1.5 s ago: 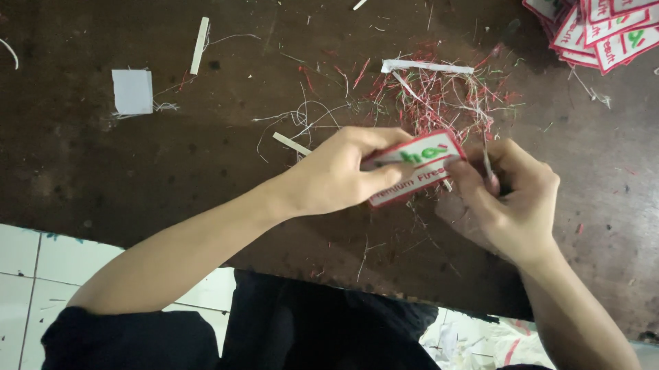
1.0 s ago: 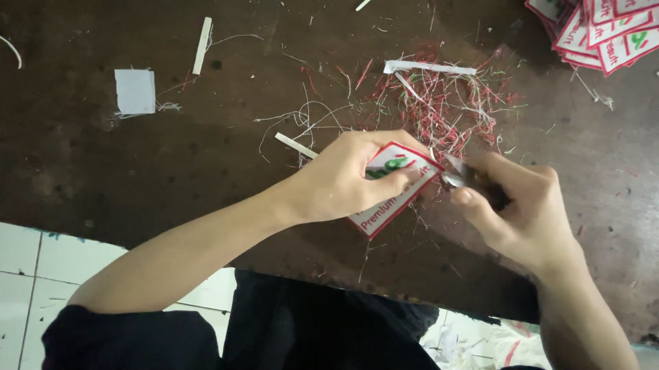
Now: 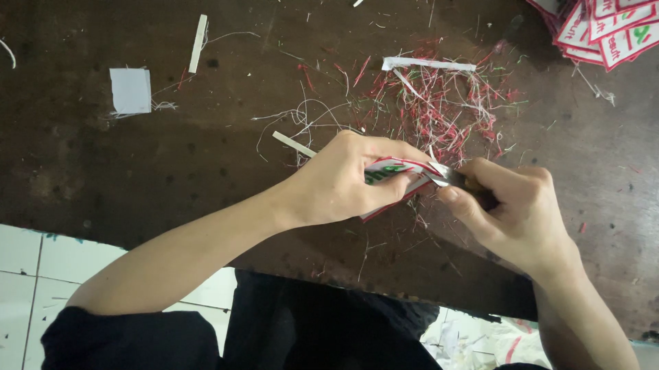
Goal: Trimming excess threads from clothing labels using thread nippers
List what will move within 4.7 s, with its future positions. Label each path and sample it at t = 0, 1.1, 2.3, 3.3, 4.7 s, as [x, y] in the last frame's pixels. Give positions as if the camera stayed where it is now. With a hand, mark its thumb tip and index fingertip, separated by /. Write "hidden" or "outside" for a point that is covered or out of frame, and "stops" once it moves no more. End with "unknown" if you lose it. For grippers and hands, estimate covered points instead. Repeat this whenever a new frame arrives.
red-bordered Alpha label: [396, 183] [400, 183] [397, 178] [396, 178] [418, 150]
metal thread nippers: [461, 182] [462, 183] [457, 183] [454, 186] [504, 153]
left hand: [406, 182]/[435, 172] [409, 183]/[438, 175] [417, 183]/[436, 180] [413, 186]/[433, 175] [412, 165]/[430, 171]
right hand: [445, 191]/[475, 204] [444, 191]/[480, 207] [443, 191]/[481, 209] [437, 196]/[466, 207] [476, 152]/[502, 138]

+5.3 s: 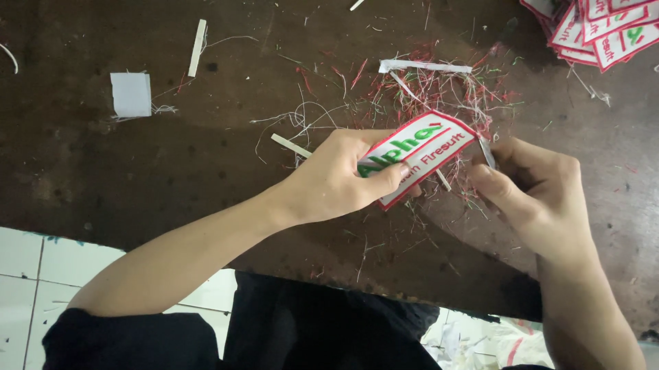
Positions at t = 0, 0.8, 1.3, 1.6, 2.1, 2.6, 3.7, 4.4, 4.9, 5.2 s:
metal thread nippers: [489, 156] [489, 161] [485, 171] [484, 169] [532, 143] [509, 149] [445, 156] [435, 163] stops
left hand: [406, 169]/[427, 166] [400, 165]/[415, 171] [399, 168]/[425, 163] [402, 170]/[425, 164] [401, 174]/[425, 168] [413, 155]/[417, 152] [402, 139]/[395, 162] [402, 145]/[403, 160] [403, 143]/[392, 166] [404, 143]/[400, 165]
right hand: [472, 165]/[493, 195] [463, 172]/[484, 188] [469, 189]/[469, 183] [470, 187]/[473, 189] [498, 164]/[487, 143] [481, 153]/[482, 162] [431, 168]/[468, 147] [426, 174]/[456, 155] [428, 174]/[454, 154] [429, 172]/[452, 158]

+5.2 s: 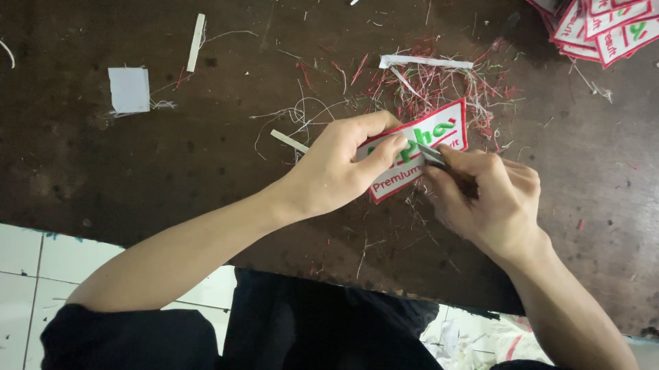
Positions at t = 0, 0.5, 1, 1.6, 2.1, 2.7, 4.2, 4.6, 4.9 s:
metal thread nippers: [438, 159] [457, 154] [451, 154] [441, 153] [448, 155] [453, 158] [445, 159] [445, 158] [459, 154]
left hand: [406, 138]/[401, 161] [407, 148]/[424, 134] [402, 145]/[412, 149] [403, 145]/[408, 150] [406, 146]/[409, 151] [403, 147]/[413, 148] [407, 149]/[410, 152] [406, 150]/[407, 157] [408, 152]/[414, 155]
right hand: [430, 168]/[453, 154] [440, 159]/[470, 141] [439, 157]/[465, 150] [435, 170]/[457, 148] [436, 165]/[467, 146] [437, 167]/[475, 149] [439, 171]/[467, 153] [442, 165]/[462, 157] [454, 162]/[460, 147]

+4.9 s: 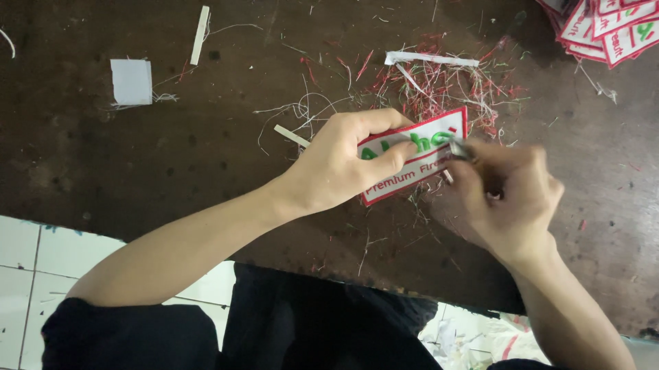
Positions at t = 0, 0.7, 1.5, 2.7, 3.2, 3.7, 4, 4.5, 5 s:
red-bordered Alpha label: [413, 155] [482, 111] [475, 117] [447, 122] [443, 121] [447, 121] [448, 117] [447, 121] [440, 121]
metal thread nippers: [463, 152] [571, 112] [568, 115] [457, 153] [453, 147] [451, 151] [448, 149] [448, 151] [447, 155]
left hand: [413, 149]/[420, 152] [412, 135]/[421, 154] [407, 125]/[410, 129] [407, 126]/[424, 125] [412, 139]/[424, 134] [408, 143]/[425, 143] [407, 135]/[416, 142] [408, 141]/[420, 140] [407, 134]/[415, 139]
right hand: [458, 160]/[464, 145] [537, 114]/[538, 137] [535, 116]/[538, 144] [447, 160]/[473, 144] [440, 162]/[469, 143] [439, 162]/[464, 152] [441, 165]/[461, 156] [439, 165]/[461, 161] [436, 162]/[459, 163]

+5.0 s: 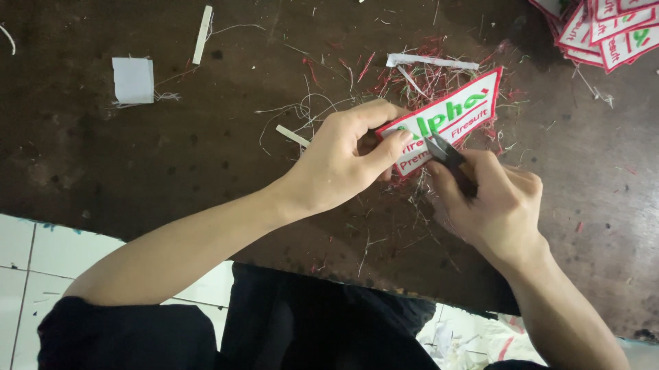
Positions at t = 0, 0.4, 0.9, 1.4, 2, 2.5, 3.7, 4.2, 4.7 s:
red-bordered Alpha label: [442, 122] [444, 128] [440, 136] [443, 141] outside stops
metal thread nippers: [448, 156] [444, 157] [447, 159] [505, 136] outside [592, 73] [520, 103] [488, 120] [473, 120]
red-bordered Alpha label: hidden hidden hidden hidden outside outside [491, 170] [459, 147] [451, 148]
left hand: [410, 135]/[417, 140] [410, 134]/[422, 138] [413, 142]/[424, 145] [416, 138]/[413, 148] [410, 140]/[419, 132] outside [448, 149]/[454, 160] [427, 119]/[446, 118] [419, 133]/[442, 133]
right hand: [436, 164]/[460, 165] [430, 166]/[457, 160] [441, 167]/[452, 162] [475, 143]/[484, 152] outside [582, 82]/[604, 53] [478, 115]/[472, 114] [466, 131]/[510, 105] [454, 137]/[485, 103]

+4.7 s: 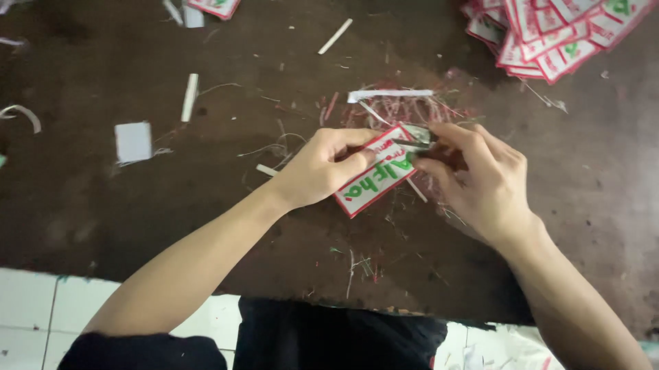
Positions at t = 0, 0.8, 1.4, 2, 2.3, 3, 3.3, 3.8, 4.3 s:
metal thread nippers: [427, 142] [429, 151] [422, 148] [419, 150] [409, 159] [410, 160] [414, 159] [411, 159] [408, 159]
red-bordered Alpha label: [377, 171] [359, 170] [359, 166] [360, 163] [357, 171] [356, 169] [352, 166] stops
left hand: [376, 159]/[398, 157] [367, 150]/[383, 163] [366, 147]/[379, 159] [367, 144]/[382, 150] [371, 142]/[376, 166] [372, 143]/[375, 163] [370, 140]/[370, 159] [371, 141]/[376, 158] [370, 139]/[360, 164]
right hand: [415, 158]/[434, 126] [417, 165]/[432, 136] [417, 162]/[433, 142] [417, 159]/[434, 144] [405, 170]/[426, 152] [404, 173]/[430, 152] [411, 171]/[435, 159] [411, 167]/[432, 162] [404, 167]/[432, 159]

